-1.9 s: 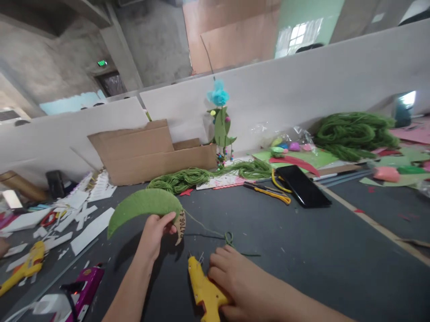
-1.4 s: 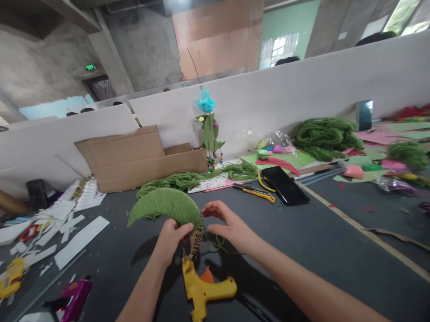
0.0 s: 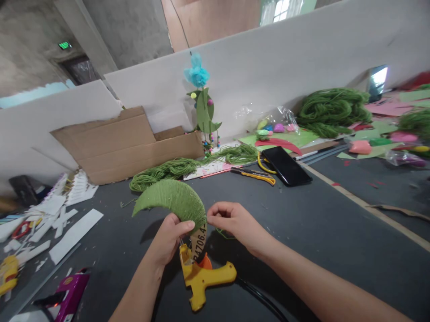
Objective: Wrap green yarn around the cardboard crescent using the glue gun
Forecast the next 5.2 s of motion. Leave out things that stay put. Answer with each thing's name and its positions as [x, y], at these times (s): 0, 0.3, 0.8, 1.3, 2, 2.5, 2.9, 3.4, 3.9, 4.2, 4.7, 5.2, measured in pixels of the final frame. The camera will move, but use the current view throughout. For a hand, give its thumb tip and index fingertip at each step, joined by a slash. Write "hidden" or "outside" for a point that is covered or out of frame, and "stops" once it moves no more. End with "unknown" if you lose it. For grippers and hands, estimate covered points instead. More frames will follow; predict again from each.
cardboard crescent wrapped in green yarn: [175, 196] [181, 197] [175, 197] [174, 195] [170, 198] [169, 195] [170, 196] [172, 194] [155, 187] [147, 193] [147, 199] [147, 200]
yellow hot glue gun: [202, 276] [202, 276] [202, 276] [202, 276] [202, 276] [202, 276] [202, 276] [202, 276] [194, 277] [196, 281] [207, 225] [206, 225]
loose green yarn strand: [220, 232] [220, 232] hidden hidden hidden hidden hidden [222, 220] [224, 214] stops
left hand: [196, 222]/[200, 214] [197, 223]/[199, 220] [201, 240]/[203, 218] [197, 219]/[201, 218] [204, 231]/[202, 217] [201, 230]/[198, 221] [203, 233]/[200, 220] [201, 229]/[198, 222] [180, 213]/[178, 211] [175, 219]/[173, 219] [175, 223]/[173, 219] [176, 224]/[174, 221]
right hand: [207, 219]/[208, 222] [206, 219]/[208, 222] [206, 227]/[202, 234] [211, 220]/[209, 225] [212, 218]/[211, 222] [214, 218]/[214, 222] [213, 218]/[214, 222] [212, 216]/[212, 218] [205, 273]/[202, 254] [212, 286]/[207, 278] [203, 232]/[213, 237] [199, 233]/[208, 236]

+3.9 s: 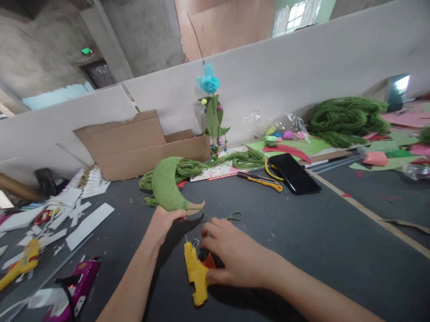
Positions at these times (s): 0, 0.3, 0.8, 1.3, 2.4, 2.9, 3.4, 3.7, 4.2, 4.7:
cardboard crescent wrapped in green yarn: [165, 186] [158, 191] [157, 196] [157, 197] [158, 197] [146, 195] [167, 202] [171, 203] [174, 203] [176, 204]
yellow hot glue gun: [198, 273] [199, 278] [210, 224] [208, 225] [207, 226] [190, 262] [192, 265] stops
left hand: [187, 212]/[185, 210] [182, 217]/[180, 218] [182, 221]/[181, 217] [183, 222]/[181, 219] [181, 222]/[181, 219] [173, 215]/[171, 216] [190, 234]/[190, 226] [191, 235]/[190, 227] [193, 239]/[193, 232] [191, 243]/[192, 230]
right hand: [209, 270]/[207, 252] [215, 283]/[211, 275] [209, 231]/[218, 236] [204, 232]/[213, 236] [204, 232]/[214, 237] [206, 272]/[204, 260] [202, 231]/[203, 233] [206, 235]/[205, 239] [208, 225]/[207, 230] [207, 230]/[207, 236]

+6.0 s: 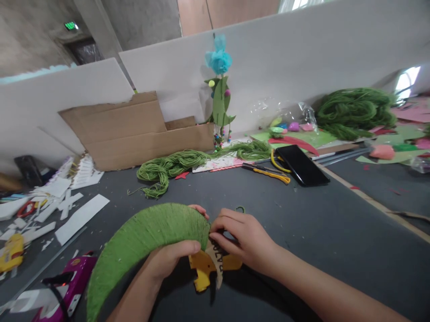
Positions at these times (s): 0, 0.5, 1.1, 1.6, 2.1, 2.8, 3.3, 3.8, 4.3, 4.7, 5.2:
cardboard crescent wrapped in green yarn: [148, 228] [159, 218] [163, 210] [164, 211] [168, 212] [139, 201] [130, 199] [140, 201] [141, 200] [141, 201] [132, 200]
yellow hot glue gun: [205, 264] [205, 264] [205, 264] [205, 264] [205, 264] [200, 263] [215, 245] [222, 220] [222, 220] [222, 221] [218, 235]
loose green yarn strand: [239, 210] hidden hidden hidden hidden [204, 228] stops
left hand: [197, 244]/[201, 218] [197, 240]/[200, 235] [203, 239]/[205, 232] [205, 242]/[208, 233] [204, 245]/[208, 231] [182, 215]/[182, 213] [174, 209]/[174, 209] [183, 217]/[181, 212] [184, 218]/[183, 213] [183, 217]/[183, 211] [178, 213]/[176, 211]
right hand: [213, 234]/[213, 236] [214, 230]/[215, 232] [218, 231]/[217, 234] [217, 226]/[215, 228] [214, 226]/[217, 232] [214, 265]/[209, 253] [213, 253]/[219, 247] [215, 227]/[217, 228] [213, 229]/[216, 227] [214, 230]/[216, 229] [213, 251]/[223, 246]

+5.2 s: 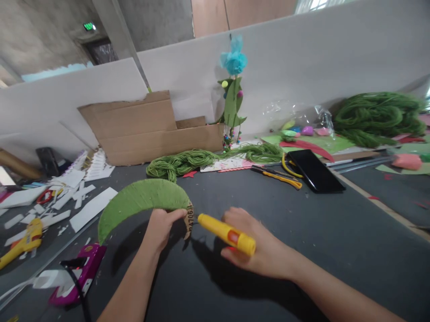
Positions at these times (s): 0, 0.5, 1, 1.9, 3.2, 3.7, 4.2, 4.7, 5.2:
cardboard crescent wrapped in green yarn: [144, 195] [160, 198] [170, 201] [181, 205] [185, 202] [188, 198] [188, 194] [163, 181] [159, 180]
yellow hot glue gun: [228, 234] [214, 277] [214, 277] [214, 277] [214, 277] [214, 277] [214, 277] [206, 274] [223, 231]
loose green yarn strand: [213, 227] [213, 227] [220, 227] [223, 227] [220, 229] [222, 228] [222, 225] [214, 228] [214, 228]
left hand: [187, 210]/[185, 208] [199, 223]/[200, 219] [206, 235]/[211, 232] [213, 243]/[216, 227] [207, 235]/[210, 211] [210, 238]/[207, 216] [208, 235]/[206, 222] [189, 207]/[186, 201] [186, 206]/[181, 198]
right hand: [222, 250]/[231, 246] [221, 239]/[215, 224] [222, 228]/[223, 232] [219, 225]/[223, 231] [222, 229]/[221, 234] [223, 229]/[223, 231] [222, 226]/[221, 228] [220, 288]/[216, 270] [218, 240]/[227, 240]

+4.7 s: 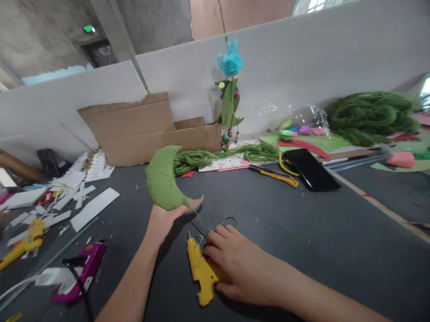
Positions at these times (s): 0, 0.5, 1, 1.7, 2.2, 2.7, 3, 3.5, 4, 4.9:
cardboard crescent wrapped in green yarn: [161, 181] [157, 179] [164, 182] [163, 182] [164, 182] [165, 182] [153, 179] [170, 186] [181, 192] [190, 200]
yellow hot glue gun: [203, 270] [219, 228] [224, 217] [223, 219] [224, 218] [213, 241] [207, 256] [208, 260] stops
left hand: [187, 206]/[184, 200] [183, 205]/[179, 198] [190, 210]/[185, 200] [191, 211]/[186, 203] [190, 210]/[185, 203] [189, 211]/[185, 204] [180, 205]/[178, 202] [197, 218]/[193, 210] [203, 225]/[201, 217] [208, 241]/[210, 220]
right hand: [216, 283]/[213, 266] [214, 237]/[223, 237] [217, 224]/[225, 227] [216, 226]/[227, 235] [216, 225]/[227, 235] unknown

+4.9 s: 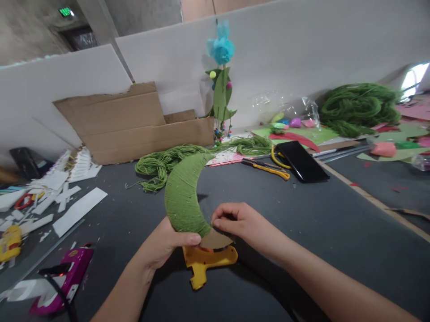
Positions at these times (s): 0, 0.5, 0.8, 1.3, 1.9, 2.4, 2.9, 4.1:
cardboard crescent wrapped in green yarn: [181, 197] [177, 191] [179, 179] [138, 229] [145, 216] [149, 214] [153, 215] [159, 190]
left hand: [201, 239]/[203, 217] [201, 245]/[201, 226] [202, 223]/[191, 209] [196, 225]/[205, 211] [194, 231]/[196, 236] [190, 239]/[188, 246] [192, 243]/[194, 244] [193, 220]/[192, 220]
right hand: [214, 223]/[214, 229] [211, 234]/[207, 241] [214, 223]/[207, 231] [209, 230]/[205, 232] [208, 229]/[208, 234] [209, 230]/[212, 234] [209, 234]/[211, 238] [218, 209]/[212, 212]

